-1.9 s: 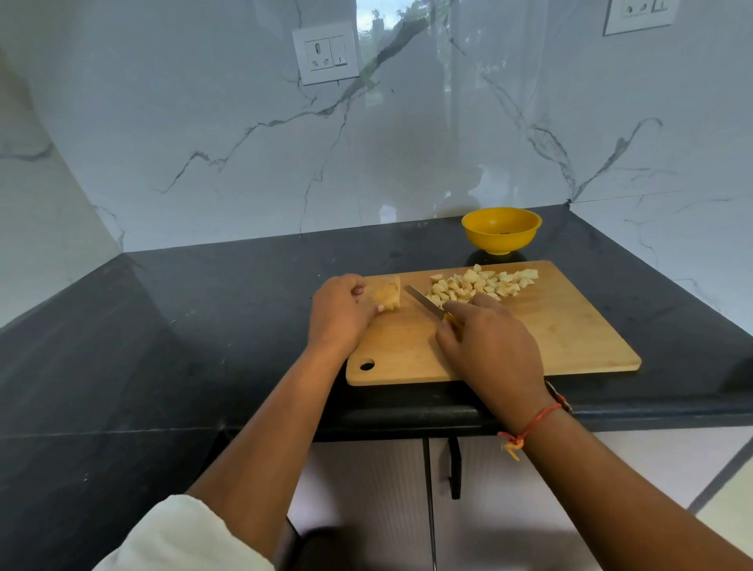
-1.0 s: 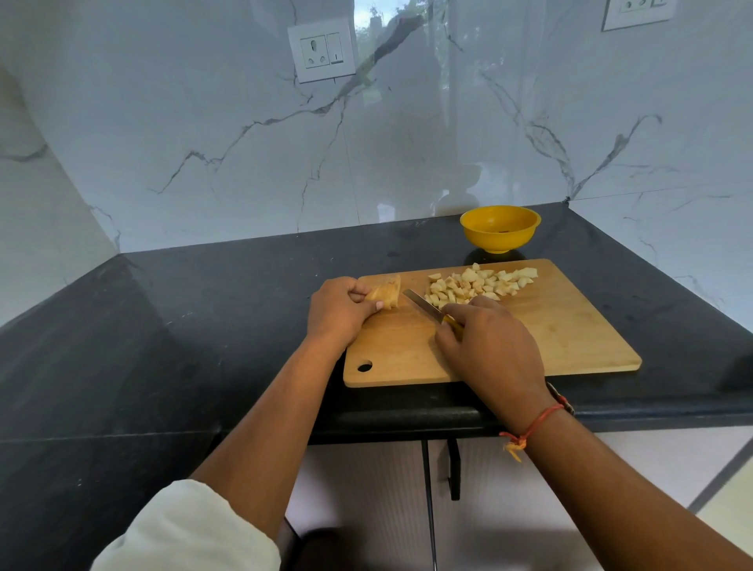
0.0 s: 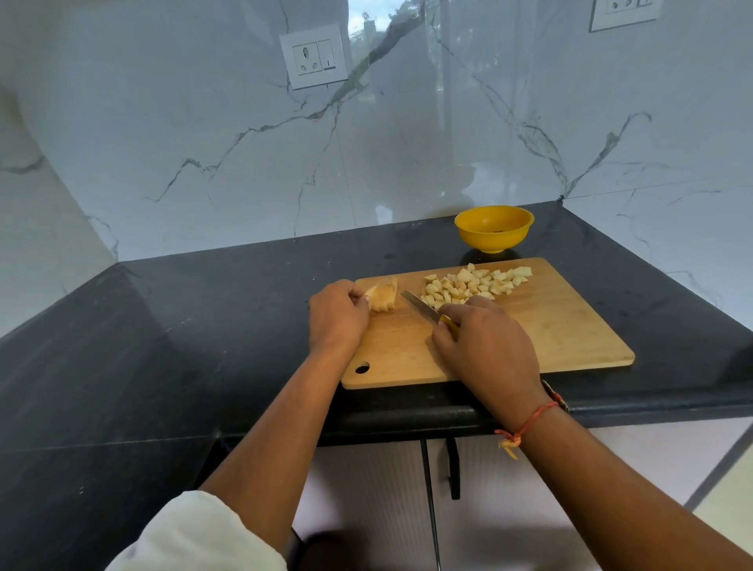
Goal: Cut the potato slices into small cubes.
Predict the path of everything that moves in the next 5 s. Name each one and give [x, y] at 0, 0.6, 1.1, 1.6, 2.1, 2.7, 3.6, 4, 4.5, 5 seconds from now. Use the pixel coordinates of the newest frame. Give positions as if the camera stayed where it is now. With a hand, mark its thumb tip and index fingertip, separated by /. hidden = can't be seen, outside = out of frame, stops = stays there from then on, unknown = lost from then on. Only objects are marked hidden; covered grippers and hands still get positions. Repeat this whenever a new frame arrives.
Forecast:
small knife with yellow handle: [437, 316] [438, 316] [440, 315] [438, 317] [437, 317] [426, 337] [418, 336] [425, 346] [452, 341] [452, 335]
pale potato slice: [367, 293] [354, 290] [401, 327] [399, 327] [401, 326] [404, 329] [404, 331] [405, 330] [409, 328] [413, 330]
left hand: [365, 293]/[364, 292] [349, 297]/[356, 292] [397, 323]/[393, 309] [398, 315]/[400, 314] [404, 331]/[401, 328] [411, 329]/[405, 330] [407, 330]/[402, 333] [407, 330]/[398, 338] [406, 332]/[402, 321] [415, 333]/[421, 316]
right hand: [438, 316]/[438, 307] [439, 316]/[439, 305] [440, 316]/[443, 303] [438, 317]/[439, 303] [438, 317]/[438, 303] [428, 334]/[420, 327] [413, 345]/[413, 331] [425, 362]/[419, 340] [458, 346]/[445, 331] [453, 333]/[448, 314]

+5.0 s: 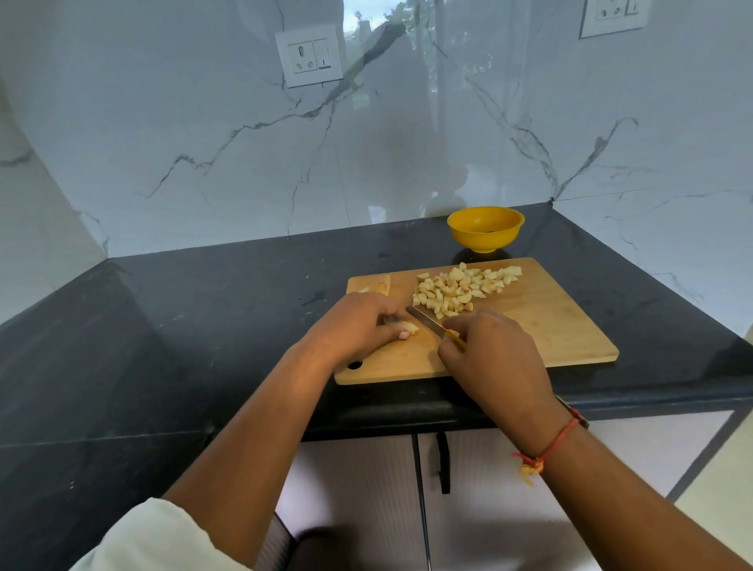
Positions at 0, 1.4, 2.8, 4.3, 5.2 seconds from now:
small knife with yellow handle: [444, 332] [444, 324] [439, 335] [428, 334] [430, 337]
left hand: [407, 329]/[414, 313] [418, 318]/[416, 322] [405, 316]/[407, 308] [399, 316]/[396, 308] [398, 315]/[397, 306]
right hand: [444, 330]/[440, 311] [444, 326]/[440, 311] [439, 334]/[431, 319] [426, 330]/[416, 318] [430, 336]/[422, 324]

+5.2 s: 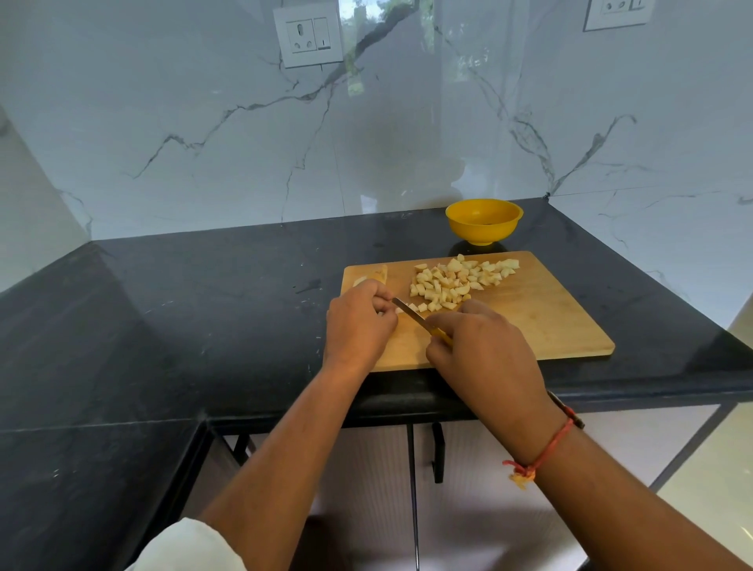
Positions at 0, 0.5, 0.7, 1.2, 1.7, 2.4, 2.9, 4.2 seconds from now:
small knife with yellow handle: [429, 327] [432, 333] [436, 319] [449, 294] [451, 298] [448, 299] [452, 298] [435, 321]
left hand: [396, 305]/[396, 296] [390, 302]/[387, 294] [396, 302]/[390, 293] [417, 306]/[416, 302] [425, 291]/[429, 291] [408, 305]/[411, 293] [416, 283]/[423, 280] [406, 302]/[399, 294]
right hand: [430, 327]/[421, 315] [430, 329]/[418, 317] [439, 323]/[430, 306] [451, 296]/[447, 280] [455, 298]/[454, 282] [450, 300]/[450, 285] [455, 299]/[453, 286] [436, 322]/[429, 308]

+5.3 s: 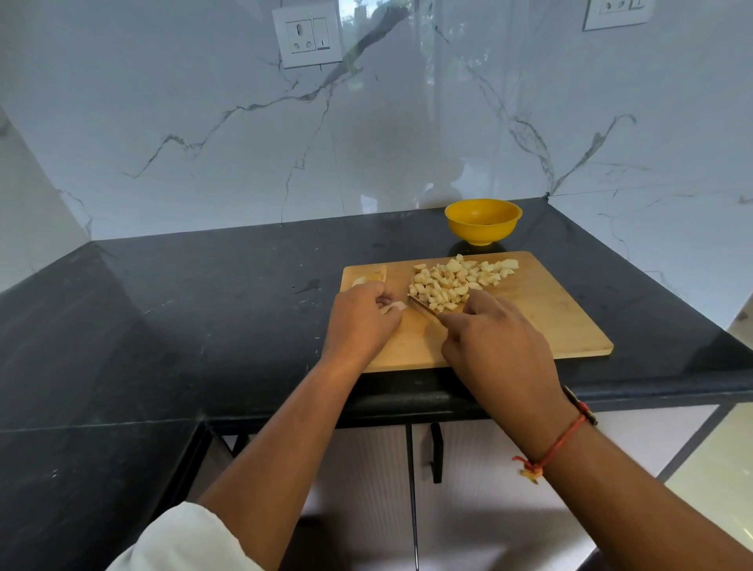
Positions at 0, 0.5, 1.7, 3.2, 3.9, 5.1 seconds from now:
small knife with yellow handle: [441, 319] [430, 320] [431, 320] [419, 320] [420, 321] [414, 322]
left hand: [401, 303]/[396, 292] [401, 304]/[395, 288] [395, 301]/[390, 297] [391, 302]/[391, 302] [389, 298]/[389, 301] [383, 299]/[387, 304]
right hand: [444, 326]/[437, 316] [431, 319]/[423, 308] [431, 321]/[423, 302] [418, 319]/[411, 305] [420, 322]/[414, 303] [412, 322]/[407, 312]

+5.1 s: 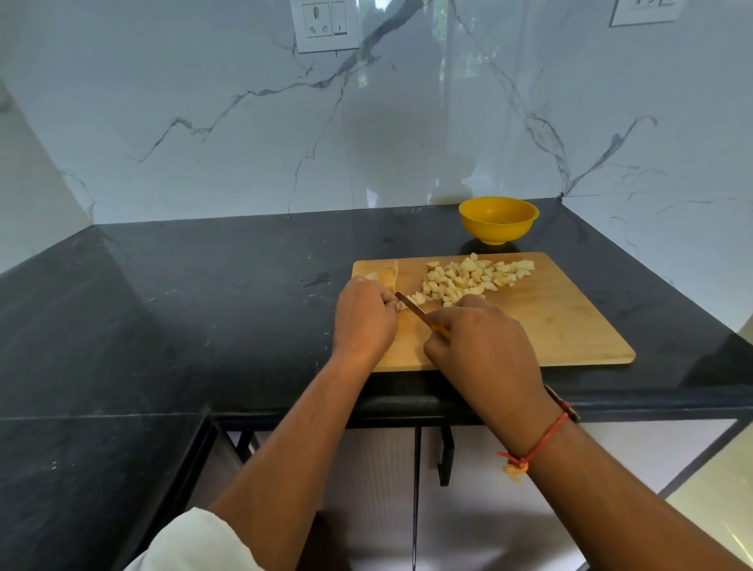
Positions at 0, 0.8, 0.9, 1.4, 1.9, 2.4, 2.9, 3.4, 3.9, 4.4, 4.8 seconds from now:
small knife with yellow handle: [429, 321] [433, 321] [426, 324] [460, 307] [440, 289] [443, 292] [443, 295] [443, 292] [448, 289] [450, 314] [442, 316]
pale potato slice: [372, 277] hidden hidden hidden [369, 281] [373, 285] [371, 279] [353, 268] [416, 313] [422, 308] [425, 306]
left hand: [396, 296]/[400, 301] [372, 283]/[383, 280] [366, 283]/[377, 277] [367, 287]/[376, 277] [376, 284]/[360, 266] [382, 293]/[376, 271] [362, 284]/[368, 282] [332, 265]/[338, 269] [407, 301]/[405, 290] [424, 304]/[422, 297] [423, 304]/[420, 305]
right hand: [427, 322]/[422, 311] [435, 330]/[428, 308] [429, 329]/[422, 310] [463, 314]/[459, 293] [441, 293]/[438, 279] [446, 295]/[445, 282] [444, 296]/[445, 280] [446, 291]/[446, 278] [449, 290]/[451, 274] [448, 315]/[445, 289] [441, 313]/[434, 301]

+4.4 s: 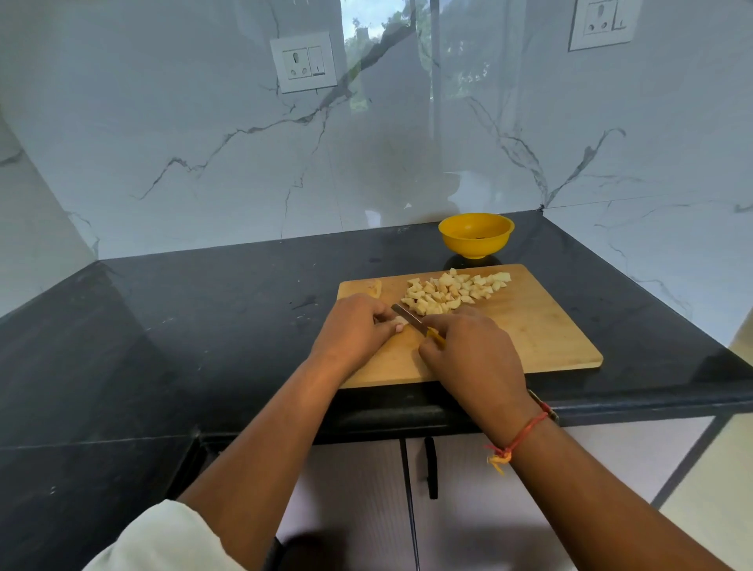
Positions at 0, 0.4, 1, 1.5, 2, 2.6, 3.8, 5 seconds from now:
small knife with yellow handle: [425, 328] [418, 330] [427, 337] [425, 332] [432, 325] [415, 330] [446, 327] [418, 337]
left hand: [402, 320]/[401, 314] [401, 320]/[400, 321] [402, 315]/[398, 317] [397, 315]/[398, 318] [397, 314]/[394, 312] [393, 315]/[393, 312] [393, 317]/[395, 304] [387, 319]/[386, 310]
right hand: [422, 330]/[419, 305] [416, 328]/[411, 317] [430, 347]/[420, 330] [431, 338]/[422, 329] [438, 338]/[429, 323] [413, 337]/[407, 319] [449, 322]/[441, 315] [421, 342]/[405, 323]

